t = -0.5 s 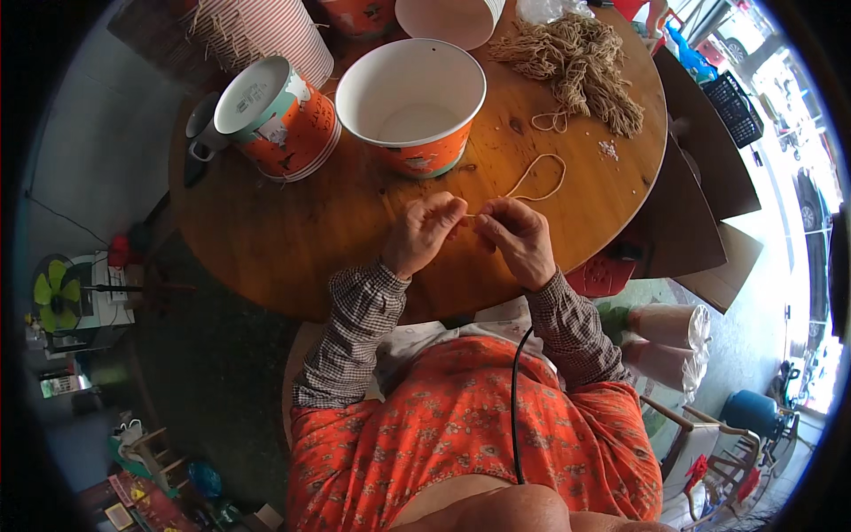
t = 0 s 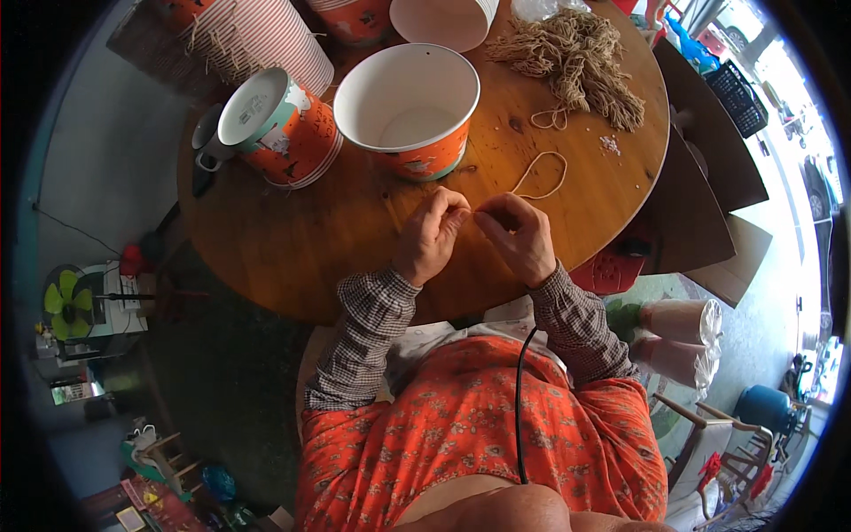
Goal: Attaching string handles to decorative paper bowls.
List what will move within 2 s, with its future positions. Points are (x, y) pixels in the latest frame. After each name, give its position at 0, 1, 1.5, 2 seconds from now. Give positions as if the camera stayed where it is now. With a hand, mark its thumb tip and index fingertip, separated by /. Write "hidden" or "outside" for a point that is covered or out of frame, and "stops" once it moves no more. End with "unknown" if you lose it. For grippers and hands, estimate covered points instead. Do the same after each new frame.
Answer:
orange patterned paper bowl with white interior: (408, 113) (404, 136) (411, 136) (423, 128)
tan string handle: (545, 154) (554, 171) (555, 172) hidden
left hand: (467, 211)/(461, 207) (427, 191)/(418, 151) (437, 195)/(436, 154) (457, 166)/(458, 163)
right hand: (479, 216)/(484, 208) (456, 185)/(460, 180) (459, 183)/(463, 179) (481, 180)/(487, 170)

